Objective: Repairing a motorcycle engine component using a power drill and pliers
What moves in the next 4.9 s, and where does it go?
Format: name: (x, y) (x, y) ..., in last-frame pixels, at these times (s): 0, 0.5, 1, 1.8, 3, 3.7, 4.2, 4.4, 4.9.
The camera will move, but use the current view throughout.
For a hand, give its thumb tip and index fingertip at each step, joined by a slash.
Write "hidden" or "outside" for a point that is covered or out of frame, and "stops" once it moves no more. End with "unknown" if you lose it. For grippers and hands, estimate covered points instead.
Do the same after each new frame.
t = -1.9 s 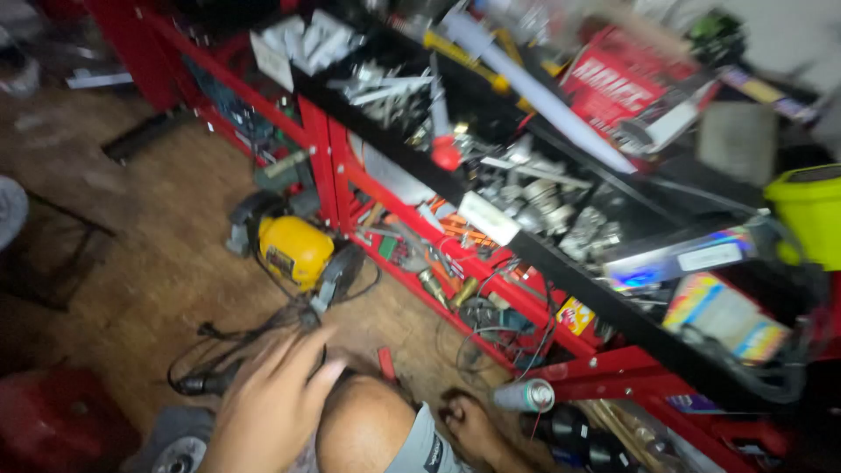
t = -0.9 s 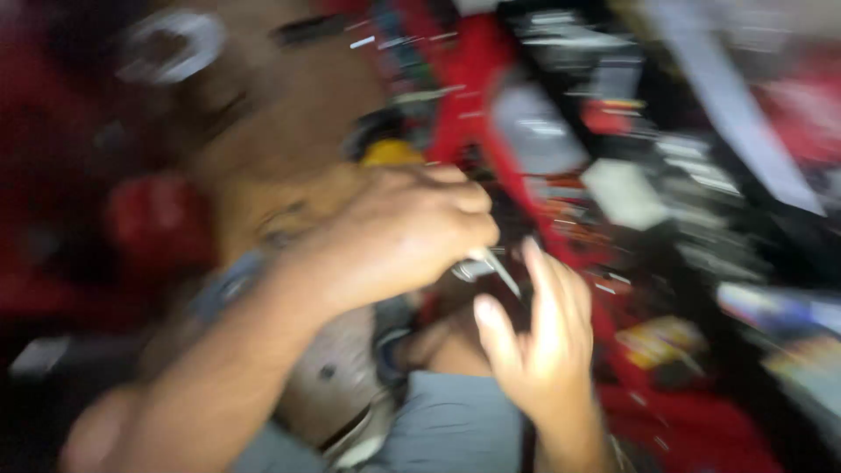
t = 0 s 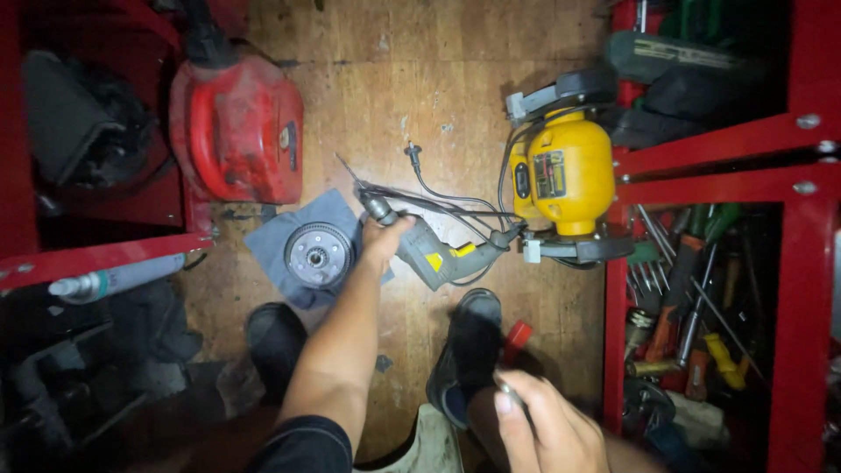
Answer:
grey and yellow corded power drill: (423, 247) (407, 343) outside outside (361, 440) outside (343, 463) (344, 448) (328, 411)
metal chuck key: (506, 388) (496, 408) (539, 364) (593, 309) hidden (426, 366) (478, 337) (499, 325) (554, 294)
thin steel drill bit: (347, 167) hidden hidden hidden hidden (260, 363) (367, 366) hidden hidden
left hand: (413, 218)/(401, 211) (410, 331)/(389, 299) (393, 436)/(367, 406) (355, 456)/(326, 419) (384, 422)/(363, 388) (322, 433)/(298, 416) (364, 419)/(339, 410) (362, 396)/(337, 376) (322, 359)/(297, 341)
right hand: (506, 399)/(499, 372) (486, 420)/(488, 394) (486, 398)/(492, 401) (569, 284)/(584, 295) (426, 403)/(429, 389) (411, 388)/(420, 348) (400, 379)/(403, 372) (464, 329)/(462, 316) (533, 297)/(566, 279)

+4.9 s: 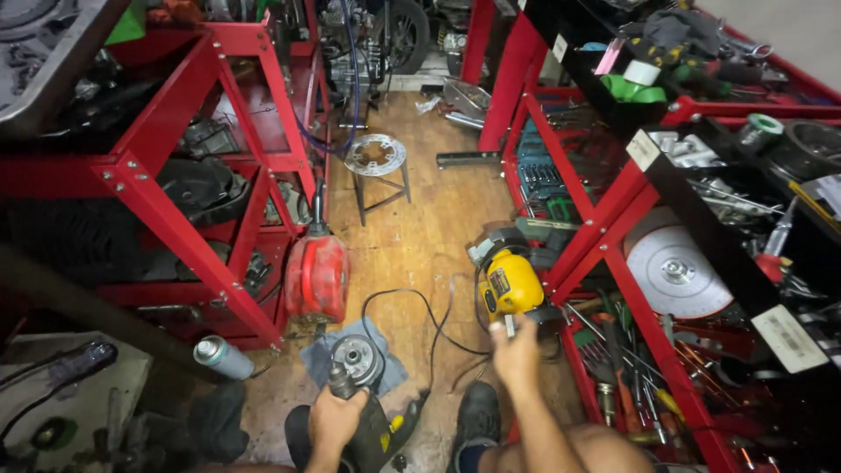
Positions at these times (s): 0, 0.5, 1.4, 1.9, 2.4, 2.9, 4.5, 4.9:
grey and yellow corded power drill: (368, 427) (394, 471) outside outside (405, 466) outside hidden (406, 431)
metal chuck key: (510, 325) (483, 355) (433, 411) (442, 408) (425, 392) (436, 408) hidden hidden
thin steel drill bit: hidden hidden (421, 380) (434, 377) (413, 372) (420, 376) hidden (427, 364)
left hand: (365, 390)/(344, 392) (414, 414)/(383, 428) (415, 408)/(415, 413) (427, 404)/(426, 412) (409, 393)/(411, 397) (415, 403)/(418, 404) unknown
right hand: (497, 325)/(516, 317) (414, 393)/(411, 406) (438, 399)/(433, 402) (452, 391)/(445, 407) (438, 395)/(428, 388) (439, 397)/(439, 412) (412, 383)/(416, 386) (412, 380)/(416, 383)

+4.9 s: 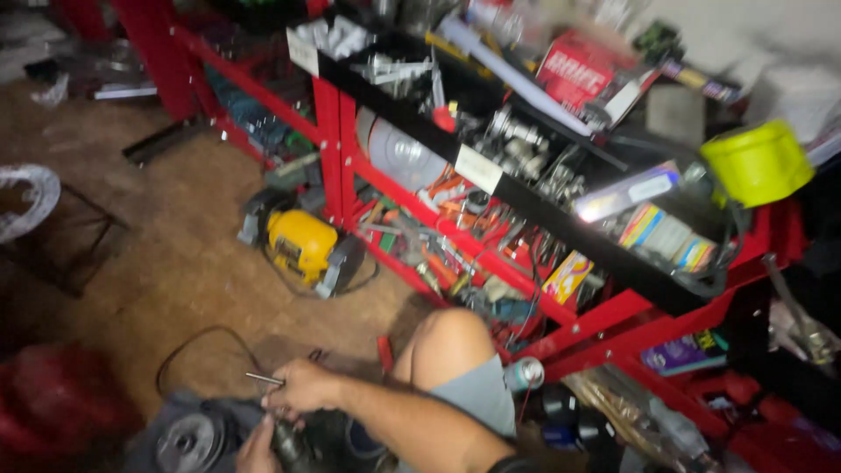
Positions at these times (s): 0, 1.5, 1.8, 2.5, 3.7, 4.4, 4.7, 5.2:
grey and yellow corded power drill: (292, 447) hidden hidden (259, 461) outside outside stops
thin steel drill bit: (265, 378) (525, 68) (507, 69) hidden hidden hidden hidden hidden
red plastic case body with drill bits: (386, 357) (386, 357) (386, 357) (386, 357) (392, 356) (316, 279) (258, 388) (278, 401)
red case lid with yellow end: (384, 346) (384, 346) (384, 346) (384, 346) (387, 344) (282, 285) (210, 372) (128, 466)
right hand: (261, 406)/(267, 404) (522, 90)/(528, 103) (504, 95)/(512, 108) (549, 129)/(563, 134) (391, 369)/(401, 362) (331, 298)/(323, 271) (264, 425)/(256, 353) (291, 417)/(281, 384)

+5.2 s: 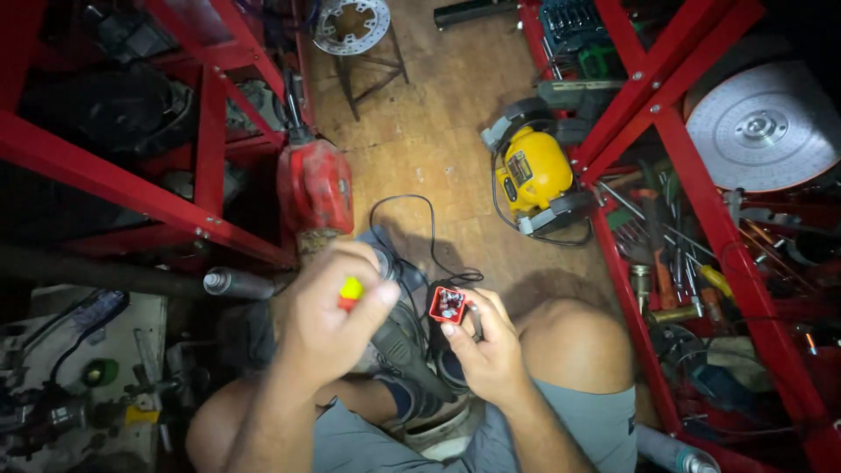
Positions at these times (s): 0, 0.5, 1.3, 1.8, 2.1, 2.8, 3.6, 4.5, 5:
red plastic case body with drill bits: (448, 306) (446, 318) (447, 317) (444, 318) (446, 320) (463, 310) (470, 317) (474, 327) (458, 343)
red case lid with yellow end: (350, 293) hidden hidden hidden hidden (407, 362) (423, 419) (384, 382) (334, 378)
long steel twist drill bit: hidden hidden hidden hidden hidden hidden hidden (408, 348) (343, 322)
left hand: (387, 282)/(378, 287) (412, 352)/(411, 344) (415, 348)/(408, 346) (406, 341)/(403, 337) (406, 338)/(406, 342) (430, 362)/(418, 302) (430, 377)/(422, 318) (387, 364)/(383, 355) (288, 349)/(292, 342)
right hand: (448, 325)/(455, 291) (453, 325)/(452, 294) (458, 323)/(455, 294) (460, 323)/(456, 296) (458, 324)/(455, 298) (487, 309)/(473, 288) (490, 310)/(475, 296) (496, 327)/(488, 307) (468, 355)/(465, 326)

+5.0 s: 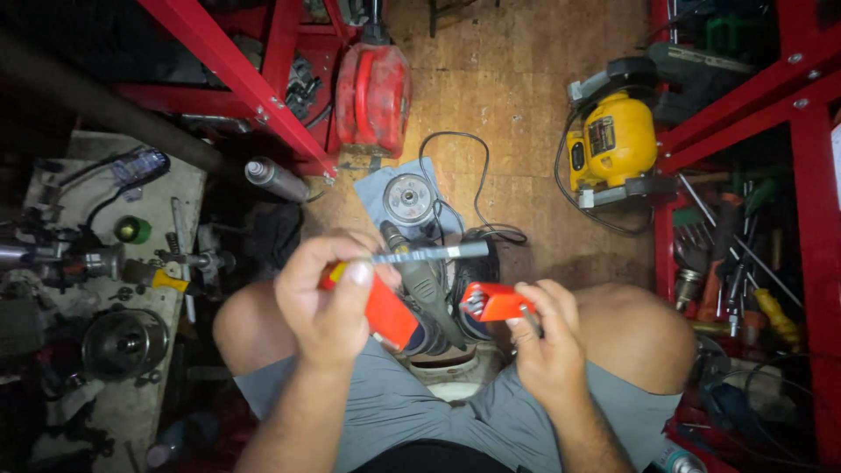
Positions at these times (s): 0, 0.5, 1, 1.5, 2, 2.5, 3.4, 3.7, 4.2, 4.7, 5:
red plastic case body with drill bits: (499, 302) (475, 315) hidden hidden hidden (494, 302) (501, 312) (501, 313) (500, 314) (478, 332) (467, 335)
red case lid with yellow end: (377, 305) (424, 285) (489, 314) (491, 297) (492, 284) (493, 276) (502, 284) (502, 285) (500, 286) (469, 303) (442, 286)
long steel twist drill bit: (427, 254) (470, 232) (544, 280) (527, 285) (510, 289) (494, 293) (455, 291) (454, 297) (457, 301) (438, 285) (391, 269)
left hand: (366, 266)/(366, 259) (410, 251)/(403, 244) (520, 288)/(515, 285) (527, 290)/(525, 294) (537, 300)/(521, 293) (472, 258)/(478, 258) (445, 302)/(463, 288) (445, 302)/(464, 291) (447, 304)/(469, 294) (478, 305)/(472, 279) (441, 285)/(434, 256)
right hand: (516, 318)/(520, 289) (479, 334)/(485, 301) (486, 342)/(497, 304) (491, 323)/(489, 315) (485, 325)/(491, 296) (490, 320)/(503, 291) (498, 323)/(514, 295) (497, 324)/(512, 295) (496, 324)/(512, 295) (476, 345)/(480, 307) (467, 352)/(470, 322)

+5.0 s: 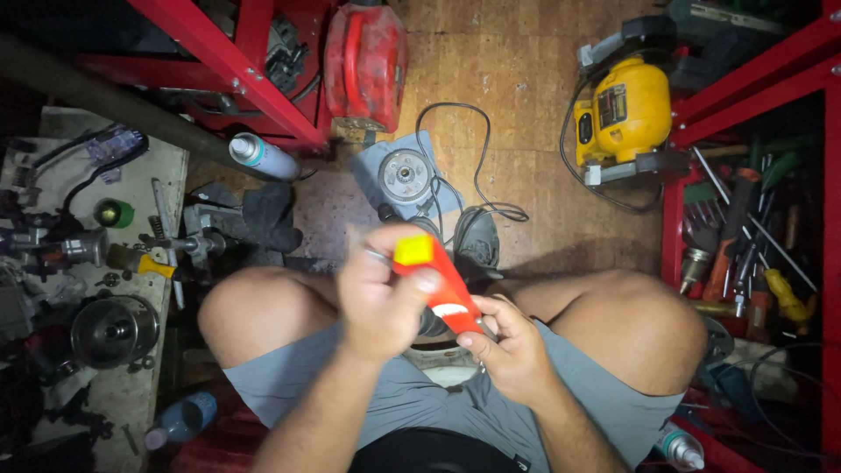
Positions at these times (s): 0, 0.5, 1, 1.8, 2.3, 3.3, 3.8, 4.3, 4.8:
red plastic case body with drill bits: (463, 319) hidden hidden hidden (481, 319) (509, 313) (522, 306) (525, 310) (513, 314)
red case lid with yellow end: (432, 273) (429, 280) (505, 329) (509, 325) (406, 281) (451, 346) (437, 363) (411, 315) (417, 320)
long steel twist drill bit: (377, 255) (405, 265) (438, 277) hidden hidden hidden hidden hidden hidden
left hand: (431, 272)/(424, 240) (344, 258)/(417, 237) (459, 307)/(484, 279) (505, 326)/(512, 288) (373, 287)/(400, 242) (452, 309)/(482, 292) (437, 313)/(479, 291) (436, 310)/(439, 295) (431, 303)/(434, 306)
right hand: (461, 337)/(465, 305) (465, 330)/(467, 312) (472, 328)/(477, 312) (479, 328)/(486, 293) (482, 320)/(489, 290) (559, 332)/(541, 296) (552, 311)/(549, 288) (548, 317)/(554, 292) (545, 319)/(548, 295)

